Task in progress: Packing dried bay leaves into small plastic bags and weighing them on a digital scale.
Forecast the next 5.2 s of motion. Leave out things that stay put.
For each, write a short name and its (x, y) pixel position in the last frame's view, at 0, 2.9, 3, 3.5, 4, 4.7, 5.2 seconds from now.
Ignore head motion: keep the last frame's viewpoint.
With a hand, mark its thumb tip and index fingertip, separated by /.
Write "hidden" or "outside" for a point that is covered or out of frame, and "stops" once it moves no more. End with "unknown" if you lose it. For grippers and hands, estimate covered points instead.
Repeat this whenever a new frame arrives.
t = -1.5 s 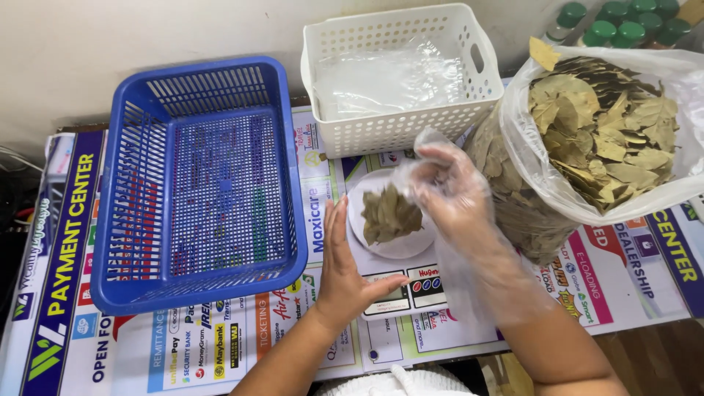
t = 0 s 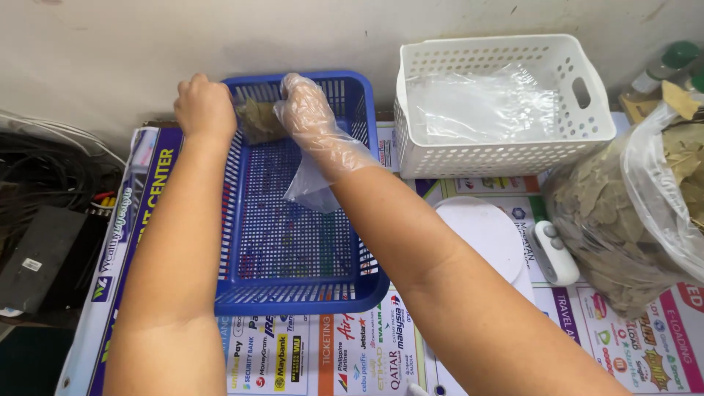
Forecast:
small clear bag of bay leaves: (260, 120) (275, 122) stops
small clear bag for bay leaves: hidden (495, 70) (538, 90) (589, 218) (550, 249) (561, 203) (565, 205)
left hand: (224, 101)/(224, 101) (485, 53)/(492, 30) (505, 47)/(502, 26) (530, 244)/(489, 183) (522, 270)/(508, 247) (513, 203)/(493, 186) (521, 205)/(502, 189)
right hand: (279, 105)/(279, 97) outside outside (675, 266)/(646, 257) (596, 241)/(656, 251) (702, 178)/(696, 166) outside

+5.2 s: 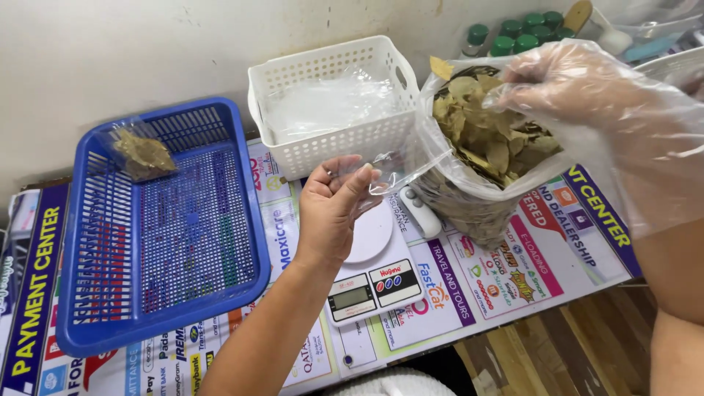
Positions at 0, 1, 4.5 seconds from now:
small clear bag for bay leaves: (401, 163) (416, 165) (448, 143)
handful of dried bay leaves: hidden (505, 115) (539, 58)
left hand: (365, 171)/(354, 163) (385, 166)/(371, 156) (413, 158)/(400, 142)
right hand: (501, 102)/(507, 103) (504, 120)/(504, 94) (526, 103)/(515, 65)

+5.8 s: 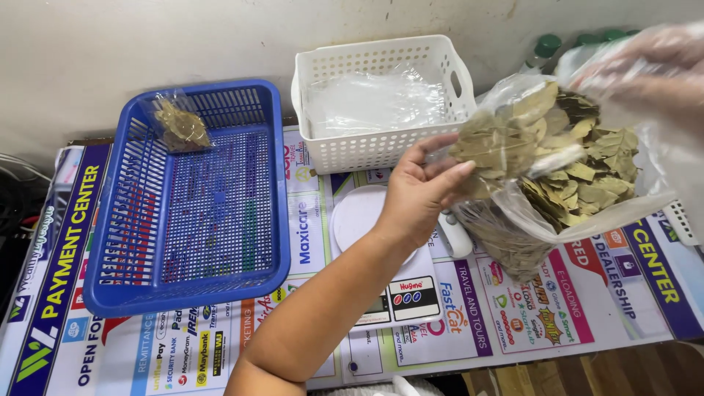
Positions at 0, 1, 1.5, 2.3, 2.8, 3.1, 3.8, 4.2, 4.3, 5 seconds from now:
small clear bag for bay leaves: (504, 143) (481, 138) (509, 138) (503, 133) (512, 131) (508, 135) (476, 159) (461, 163) (468, 165) (488, 170)
handful of dried bay leaves: hidden (630, 65) (619, 55) (616, 61) (581, 100) hidden hidden hidden hidden hidden
small pinch of dried bay leaves: hidden hidden hidden hidden hidden hidden hidden (556, 160) (588, 122) (548, 101)
left hand: (468, 168)/(454, 140) (447, 160)/(434, 132) (472, 162)/(459, 130) (472, 155)/(455, 122) (486, 157)/(464, 124) (484, 159)/(462, 123) (454, 187)/(447, 160) (436, 181)/(430, 157) (438, 181)/(435, 156) (461, 187)/(456, 154)
right hand: (596, 88)/(596, 75) (644, 78)/(645, 84) outside/(655, 65) (680, 120)/(640, 92) (578, 107)/(580, 86) (578, 107)/(581, 84) (580, 114)/(576, 104) (575, 158)/(562, 154) (601, 137)/(597, 122) (551, 140)/(559, 122)

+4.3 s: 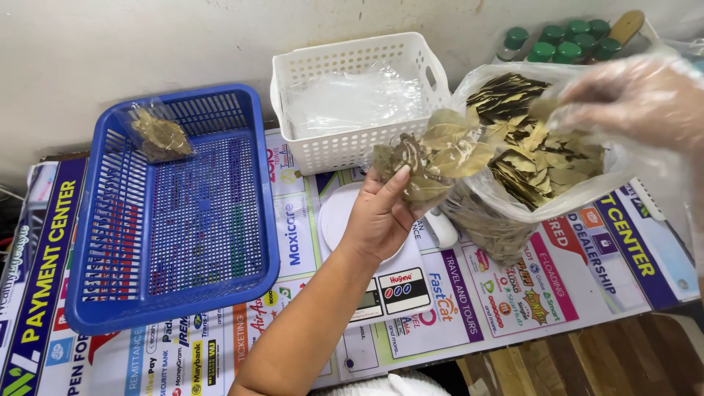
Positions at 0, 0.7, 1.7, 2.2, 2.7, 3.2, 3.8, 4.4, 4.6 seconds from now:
small clear bag for bay leaves: (436, 156) (455, 160) (458, 166) (417, 150) (434, 155) (448, 153) (454, 165) (414, 156) (417, 157)
small pinch of dried bay leaves: (546, 108) (502, 89) hidden hidden hidden hidden hidden hidden hidden
left hand: (408, 174)/(404, 150) (430, 178)/(424, 146) (440, 186)/(437, 152) (395, 175)/(396, 140) (413, 181)/(413, 150) (424, 181)/(416, 142) (436, 190)/(426, 146) (402, 179)/(396, 147) (406, 186)/(402, 145)
right hand: (558, 121)/(554, 108) (508, 126)/(515, 109) (497, 138)/(509, 140) (545, 108)/(537, 99) (535, 110)/(532, 107) (513, 91)/(516, 80) (468, 112)/(494, 117) (529, 126)/(527, 114) (501, 138)/(507, 130)

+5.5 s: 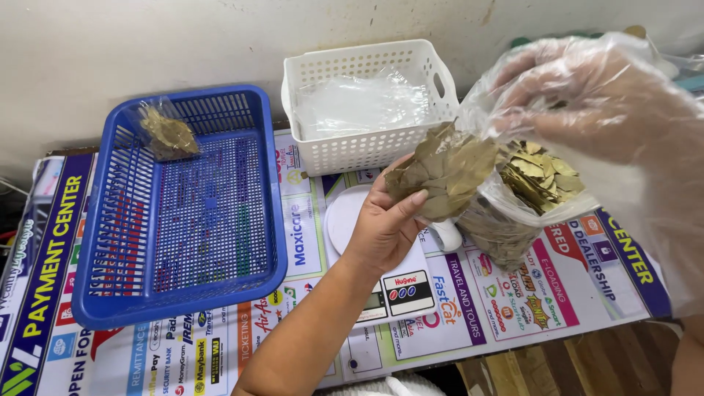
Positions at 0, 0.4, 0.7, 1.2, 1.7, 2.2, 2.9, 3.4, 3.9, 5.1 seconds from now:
small clear bag for bay leaves: (444, 169) (447, 186) (421, 171) (377, 225) (306, 184) (340, 197) (373, 292) (376, 211) (377, 216) (349, 224)
left hand: (423, 199)/(414, 159) (431, 207)/(428, 161) (398, 192)/(392, 167) (363, 256)/(354, 224) (307, 207)/(283, 189) (338, 219)/(322, 206) (371, 311)/(356, 282) (372, 300)/(337, 280) (379, 303)/(342, 269) (377, 291)/(328, 250)
right hand: (500, 132)/(496, 129) (479, 159)/(487, 158) (475, 145)/(469, 106) (391, 209)/(386, 196) (402, 299)/(383, 278) (409, 319)/(396, 293) (404, 289)/(399, 257) (399, 192)/(405, 178) (400, 194)/(407, 165) (379, 233)/(381, 229)

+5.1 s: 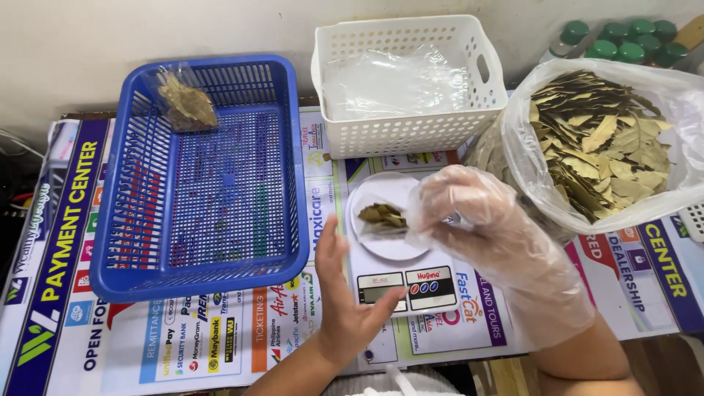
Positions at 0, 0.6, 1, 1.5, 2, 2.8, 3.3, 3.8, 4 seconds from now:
small clear bag for bay leaves: (384, 217) (223, 119) (227, 103) (235, 96) (230, 88) stops
empty small clear plastic bag: hidden hidden hidden hidden hidden hidden hidden (400, 50) (432, 35)
left hand: (401, 286)/(354, 241) (235, 170)/(164, 99) (150, 108)/(144, 56) (161, 92)/(173, 82) (156, 79)/(169, 74) (144, 86)/(135, 49) (357, 79)/(375, 72) (361, 67)/(392, 40) (409, 59)/(405, 24)
right hand: (415, 230)/(418, 225) (249, 78)/(255, 101) (233, 81)/(231, 86) (243, 74)/(245, 76) (245, 70)/(253, 66) (221, 18)/(250, 17) (561, 140)/(600, 37) (619, 247)/(678, 141) (574, 151)/(619, 117)

